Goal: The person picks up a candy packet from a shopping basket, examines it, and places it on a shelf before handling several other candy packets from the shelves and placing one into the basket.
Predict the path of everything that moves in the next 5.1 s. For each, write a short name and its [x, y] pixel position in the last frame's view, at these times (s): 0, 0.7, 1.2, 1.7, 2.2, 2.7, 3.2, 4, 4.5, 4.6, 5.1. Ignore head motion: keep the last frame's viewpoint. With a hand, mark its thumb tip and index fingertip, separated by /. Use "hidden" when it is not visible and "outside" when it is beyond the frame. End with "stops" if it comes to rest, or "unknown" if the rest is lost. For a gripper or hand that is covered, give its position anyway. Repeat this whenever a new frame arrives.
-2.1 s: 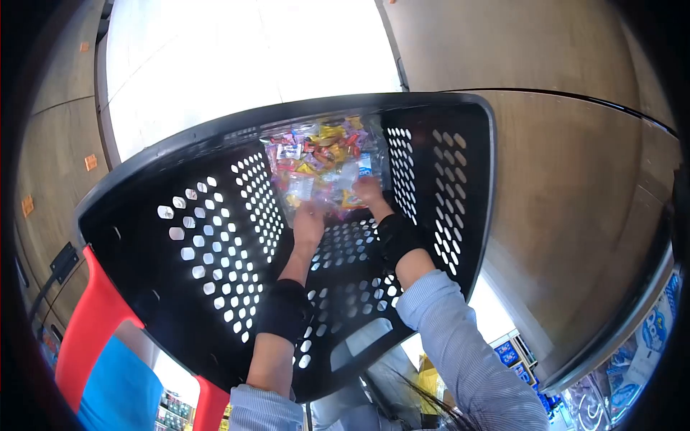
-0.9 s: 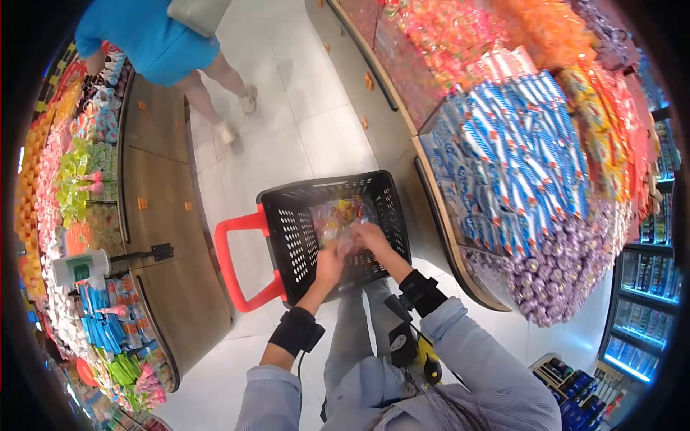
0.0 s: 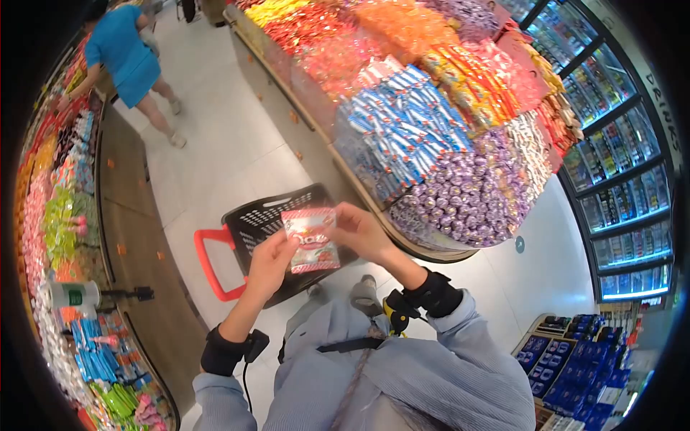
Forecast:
pink and white candy packet: [310, 239] [449, 252] [418, 252] [341, 295] [307, 369] [190, 325] [123, 252] [149, 152] [170, 89] [177, 85] [215, 64]
left hand: [295, 240]/[303, 232] [439, 248]/[438, 255] [406, 249]/[410, 246] [326, 295]/[327, 294] [293, 376]/[301, 357] [181, 327]/[188, 313] [119, 248]/[126, 241] [147, 145]/[152, 147] [174, 83]/[176, 86] [180, 80]/[182, 83] [221, 62]/[221, 67]
right hand: [325, 230]/[328, 226] [460, 252]/[454, 240] [431, 256]/[428, 249] [353, 301]/[353, 296] [323, 370]/[324, 374] [198, 330]/[207, 336] [122, 252]/[132, 259] [146, 154]/[152, 155] [167, 89]/[174, 91] [175, 85]/[181, 88] [218, 59]/[222, 62]

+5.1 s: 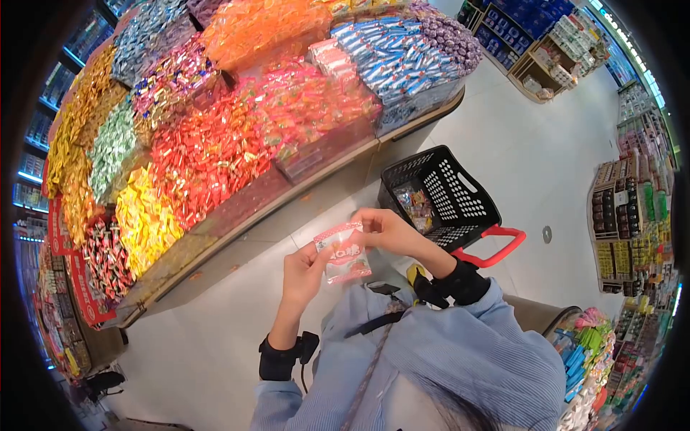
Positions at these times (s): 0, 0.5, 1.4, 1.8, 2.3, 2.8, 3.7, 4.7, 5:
pink and white candy packet: [343, 253] [350, 113] [375, 41] [345, 40] [328, 55] [327, 57] [329, 49] hidden hidden
left hand: [330, 248]/[331, 250] [341, 111]/[338, 116] [334, 60]/[330, 52] [351, 68]/[349, 66] [348, 70]/[344, 70] [343, 71]/[340, 72] [341, 74]/[335, 74] [341, 66]/[335, 54] [343, 64]/[335, 57]
right hand: [351, 239]/[350, 234] [351, 96]/[353, 100] [384, 36]/[387, 41] [355, 35]/[357, 36] [334, 60]/[328, 58] [338, 64]/[335, 63] [334, 49]/[333, 47] [362, 58]/[361, 55] [353, 74]/[343, 63]

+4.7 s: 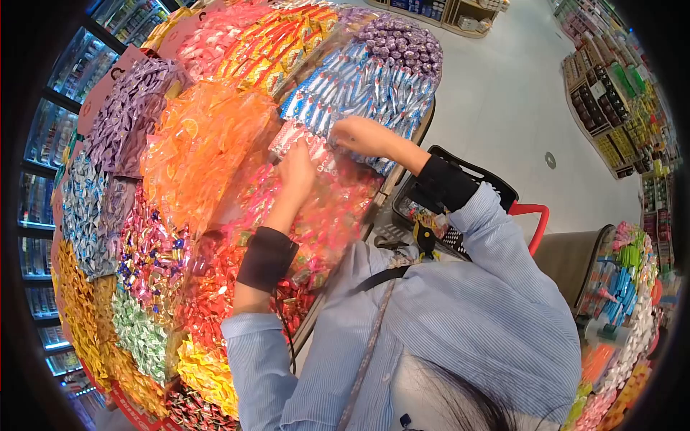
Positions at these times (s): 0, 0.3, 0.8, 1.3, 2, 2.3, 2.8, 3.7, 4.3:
left hand: [318, 158]/[303, 145] [319, 153]/[305, 149] [305, 165]/[293, 159] [351, 162]/[345, 143] [479, 171]/[478, 161] [455, 198]/[453, 194] [433, 206]/[430, 205] [420, 194]/[419, 194] [424, 191]/[423, 191]
right hand: [340, 142]/[335, 136] [338, 164]/[320, 156] [330, 171]/[329, 169] [386, 157]/[384, 143] [520, 180]/[521, 175] [510, 189]/[510, 186] [466, 206]/[465, 205] [440, 222]/[438, 220] [432, 222]/[430, 217]

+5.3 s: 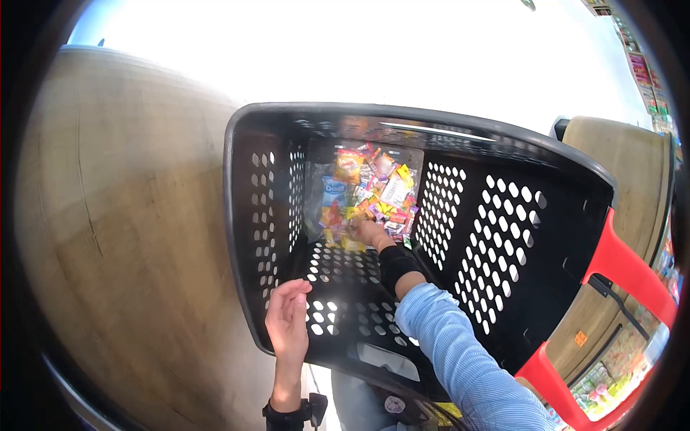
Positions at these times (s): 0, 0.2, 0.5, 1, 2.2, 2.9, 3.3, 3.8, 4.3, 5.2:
small red and black candy packet: hidden hidden [361, 225] [346, 268] outside outside outside outside outside outside
left hand: [301, 295]/[302, 282] [306, 311]/[306, 298] [311, 325]/[309, 313] [313, 384]/[309, 367] outside outside outside outside outside outside
right hand: [356, 233]/[355, 225] [360, 235]/[361, 225] [357, 230]/[355, 223] [346, 280]/[346, 276] outside outside outside outside outside/[390, 415] outside

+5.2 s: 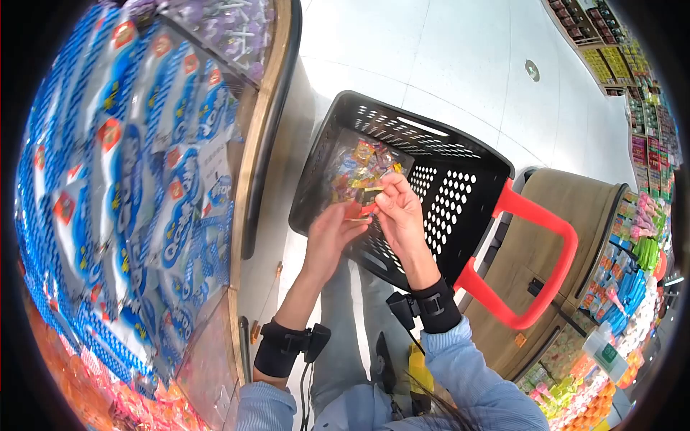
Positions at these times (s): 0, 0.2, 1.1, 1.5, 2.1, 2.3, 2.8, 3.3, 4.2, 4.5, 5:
small red and black candy packet: [363, 204] [365, 236] outside outside outside outside outside outside outside outside hidden
left hand: [344, 210]/[354, 203] [350, 244]/[362, 234] outside outside outside outside outside outside outside stops
right hand: [379, 197]/[383, 184] [381, 230]/[382, 208] outside outside outside outside outside outside outside outside outside

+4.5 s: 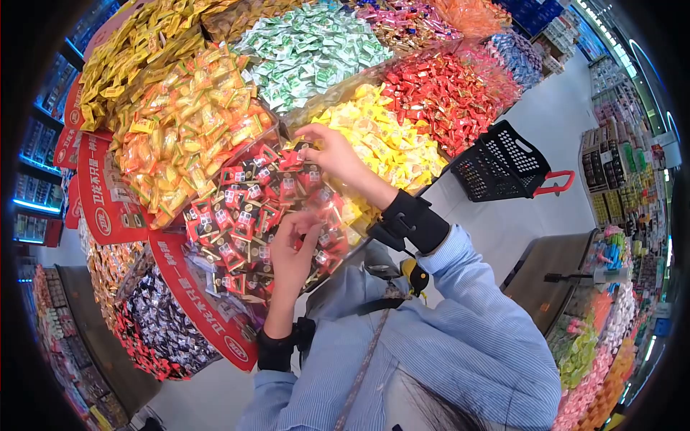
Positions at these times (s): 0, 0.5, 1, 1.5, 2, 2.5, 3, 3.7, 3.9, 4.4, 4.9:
left hand: [315, 227]/[313, 215] [327, 229]/[324, 216] [419, 196]/[417, 188] [524, 185]/[523, 179] [541, 157]/[540, 154] [544, 117]/[542, 116] [540, 121]/[537, 120] [538, 139]/[537, 139] [530, 142]/[528, 142] [520, 141]/[518, 141] [508, 141]/[507, 142]
right hand: [303, 151]/[300, 135] [344, 165]/[341, 149] [480, 176]/[481, 161] [544, 190]/[545, 182] [553, 183]/[551, 178] [554, 152]/[553, 148] [558, 153]/[556, 151] [546, 146]/[544, 145] [537, 149]/[536, 148] [515, 168]/[514, 168] [501, 180]/[500, 180]

